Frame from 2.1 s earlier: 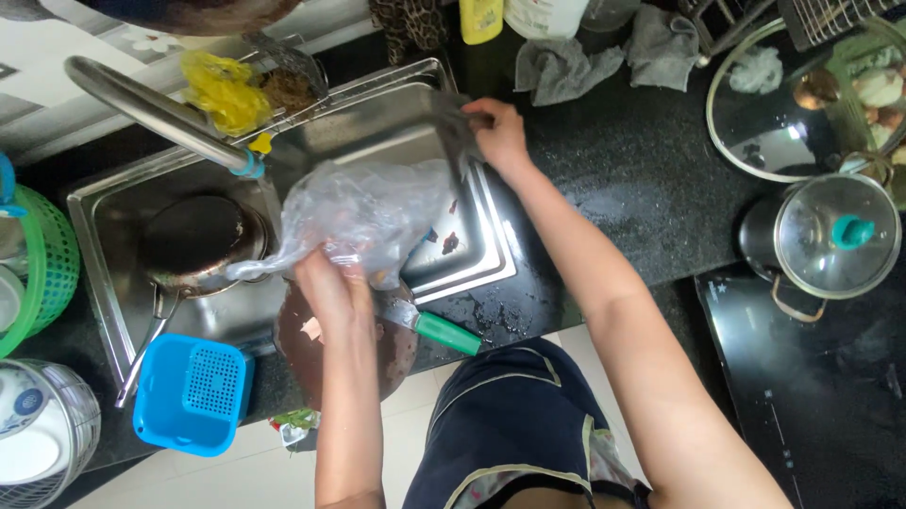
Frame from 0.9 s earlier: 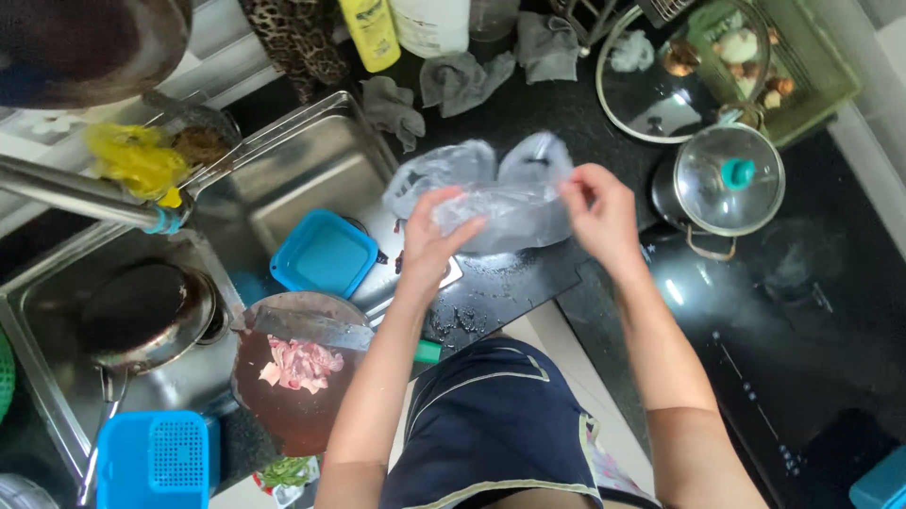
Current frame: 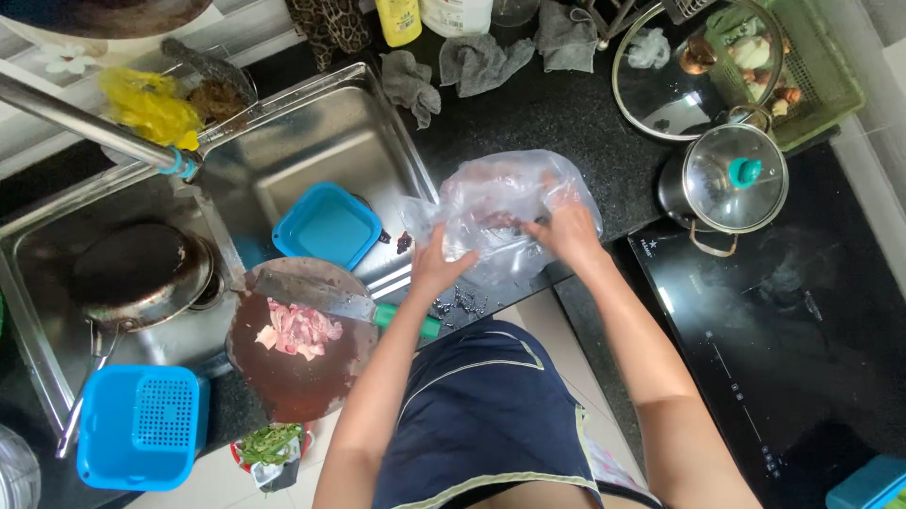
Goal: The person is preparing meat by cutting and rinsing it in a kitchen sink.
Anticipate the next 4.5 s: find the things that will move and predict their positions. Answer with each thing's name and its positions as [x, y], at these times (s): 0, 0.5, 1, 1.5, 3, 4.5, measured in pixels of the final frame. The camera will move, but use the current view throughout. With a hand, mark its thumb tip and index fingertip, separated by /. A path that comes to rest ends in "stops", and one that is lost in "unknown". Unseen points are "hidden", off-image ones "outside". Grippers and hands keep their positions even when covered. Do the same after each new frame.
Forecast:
large clear plastic bag: [512, 209] [524, 207] [529, 214] [532, 217] [515, 222] [531, 171]
small clear plastic meat bag: hidden hidden hidden hidden [455, 151] [289, 201]
left hand: [474, 259]/[440, 220] [454, 206]/[457, 191] [476, 216]/[489, 203] [467, 221]/[474, 181] [475, 152]/[476, 142] [282, 191]/[290, 179]
right hand: [532, 228]/[547, 174] [527, 220]/[518, 177] [557, 220]/[556, 212] [563, 224]/[571, 194] [544, 217]/[539, 180] [431, 213]/[431, 186]

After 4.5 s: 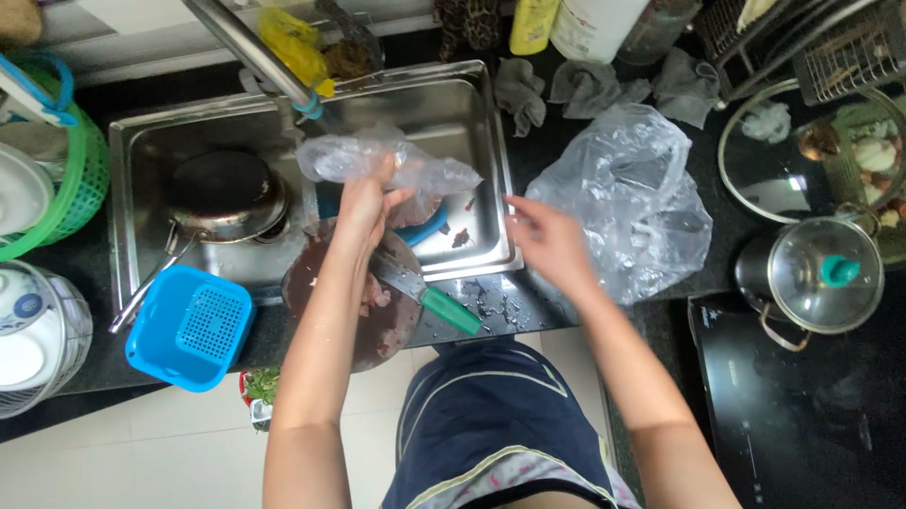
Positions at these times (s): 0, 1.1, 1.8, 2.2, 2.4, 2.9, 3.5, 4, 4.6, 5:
small clear plastic meat bag: [389, 170] [388, 194] [384, 191] [380, 194] [374, 191] [381, 191] [358, 174] [357, 173] [386, 200] [402, 207]
left hand: [388, 158]/[396, 150] [380, 207]/[356, 196] [382, 185]/[375, 180] [348, 171]/[347, 169] [349, 174]/[337, 162] [366, 193]/[359, 162] [332, 183]/[325, 155] [329, 182]/[320, 163] [382, 208]/[390, 205] [396, 220]/[391, 199]
right hand: [514, 219]/[521, 195] [411, 173]/[407, 175] [440, 207]/[455, 192] [433, 190]/[429, 191] [419, 172]/[414, 175] [394, 183]/[387, 173] [393, 199]/[392, 193] [407, 187]/[401, 185] [400, 173]/[402, 165] [419, 198]/[409, 176]

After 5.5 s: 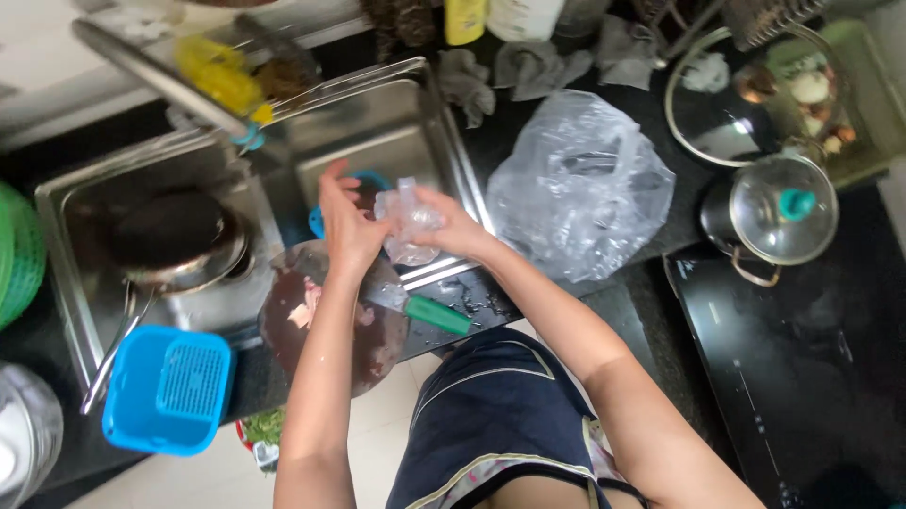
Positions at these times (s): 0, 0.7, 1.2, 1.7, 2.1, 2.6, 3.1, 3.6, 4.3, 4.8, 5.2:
large clear plastic bag: [580, 187] [567, 188] [565, 209] [573, 207] [557, 205] [499, 333] outside outside outside [277, 430] [282, 435]
small clear plastic meat bag: [409, 223] [699, 167] hidden hidden hidden hidden hidden hidden hidden hidden hidden
left hand: [399, 217]/[350, 163] [533, 214]/[542, 183] [498, 248]/[486, 201] [551, 253]/[499, 199] [571, 251]/[539, 206] [476, 359]/[456, 341] outside outside outside [344, 497]/outside [340, 494]/[326, 491]
right hand: [414, 242]/[401, 191] [673, 180]/[702, 151] [550, 240]/[549, 185] [621, 217]/[660, 175] [570, 257]/[557, 246] [516, 427]/[497, 328] outside outside [284, 502]/[270, 500] [272, 433]/[278, 421] [277, 431]/[262, 415]

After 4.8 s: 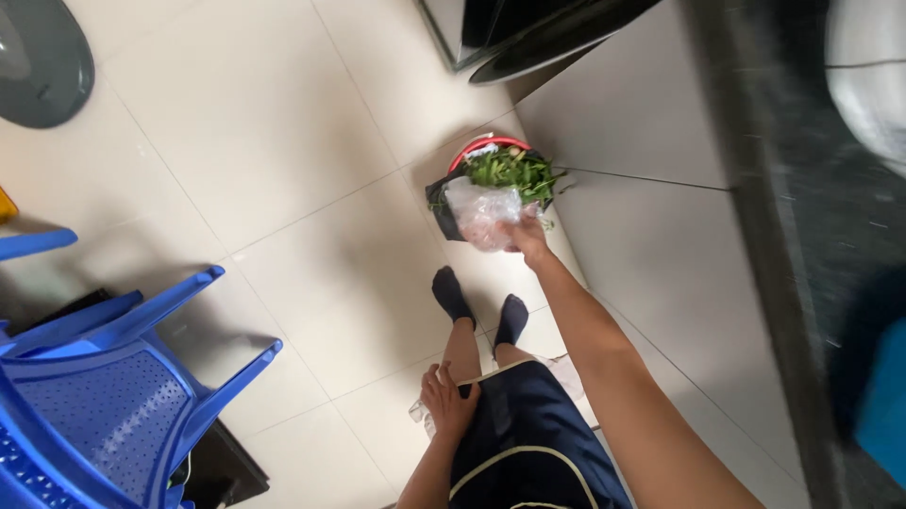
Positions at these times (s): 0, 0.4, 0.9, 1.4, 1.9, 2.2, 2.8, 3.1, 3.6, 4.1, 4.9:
large clear plastic bag: [484, 213] [476, 218] [479, 222] [483, 215] [484, 216] [480, 215] [512, 207] [514, 202] [512, 204] [497, 206] [497, 206]
left hand: [476, 385]/[447, 358] [472, 372]/[462, 344] [473, 373]/[468, 344] [472, 374]/[467, 347] [470, 370]/[466, 347] [472, 372]/[469, 350] [476, 372]/[473, 353] [475, 371]/[472, 352] [475, 374]/[473, 356] [478, 374]/[470, 348] [702, 481]/[714, 473]
right hand: [498, 226]/[504, 221] [491, 223]/[512, 198] [477, 244]/[494, 212] [476, 225]/[477, 208] [476, 229]/[480, 206] [468, 232]/[474, 203] [481, 241]/[470, 215] [478, 224]/[479, 211] [477, 234]/[477, 211] [513, 307]/[512, 300] outside

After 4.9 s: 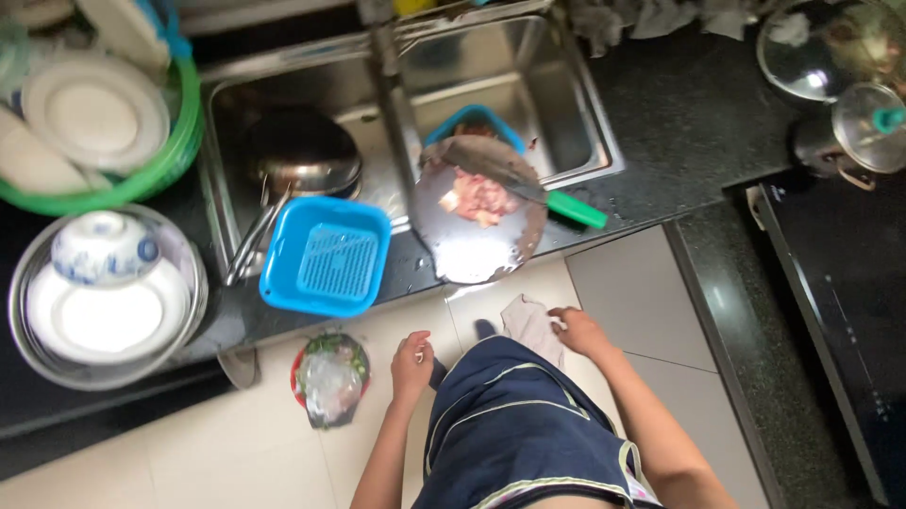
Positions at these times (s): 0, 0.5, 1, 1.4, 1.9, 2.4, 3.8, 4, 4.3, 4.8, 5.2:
raw meat chunks: [476, 131] [476, 131] [476, 131] [478, 132] [473, 146] [474, 147] [477, 152] [477, 135] [473, 153] [477, 144] [479, 130]
left hand: [428, 347]/[428, 336] [451, 311]/[449, 301] [498, 314]/[492, 312] [494, 314]/[489, 317] [499, 317]/[494, 320] [495, 319]/[493, 325] stops
right hand: [555, 327]/[550, 316] [611, 149]/[602, 143] [520, 167]/[514, 164] [491, 153]/[481, 126] [475, 155]/[467, 146] [475, 161]/[466, 148] [477, 153]/[465, 142] [491, 169]/[462, 147] [476, 158]/[464, 146] [470, 170]/[460, 154] [479, 168]/[458, 142]

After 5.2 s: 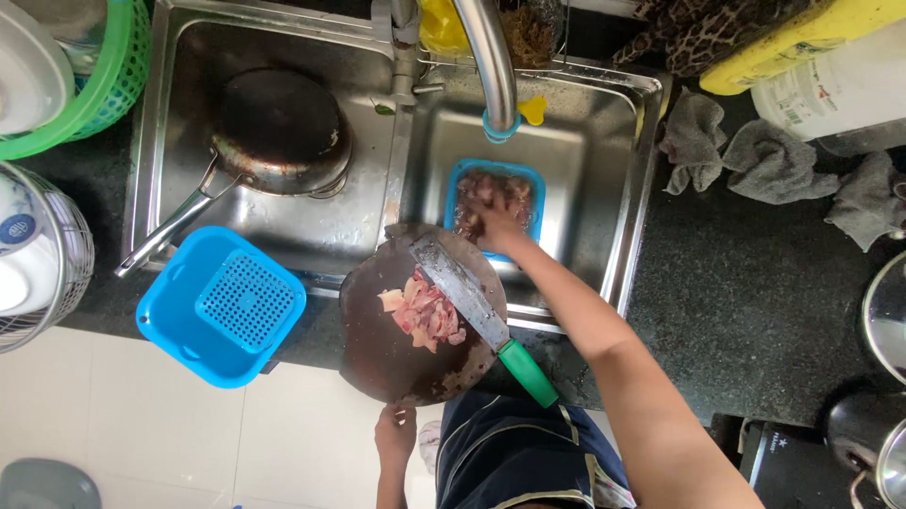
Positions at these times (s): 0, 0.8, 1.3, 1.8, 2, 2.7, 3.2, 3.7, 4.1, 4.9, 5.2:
blue plastic colander: [221, 305] [221, 305] [221, 305] [221, 305] [221, 305] [304, 249] [479, 213] [461, 211] [452, 217] [430, 210] [449, 213]
raw meat chunks: [491, 202] [487, 210] [494, 205] [490, 214] [493, 212] [537, 210] [515, 226] [478, 225] [470, 223] [445, 217] [463, 221]
handful of raw meat chunks: hidden hidden hidden hidden hidden hidden hidden hidden hidden [533, 206] [559, 217]
left hand: [409, 406]/[403, 406] [410, 405]/[404, 405] [404, 407]/[396, 404] [342, 405]/[328, 392] [249, 384]/[252, 376] [303, 325]/[271, 293] [436, 266]/[429, 231] [429, 269]/[424, 237] [426, 284]/[418, 251] [418, 280]/[392, 238] [433, 279]/[398, 238]
right hand: [476, 237]/[467, 197] [477, 222]/[474, 188] [474, 237]/[465, 201] [490, 214]/[487, 201] [493, 209]/[490, 196] [530, 210]/[530, 189] [510, 233]/[507, 218] [559, 194]/[547, 177] [487, 213]/[484, 195] [526, 225]/[536, 214] [551, 238]/[554, 218]

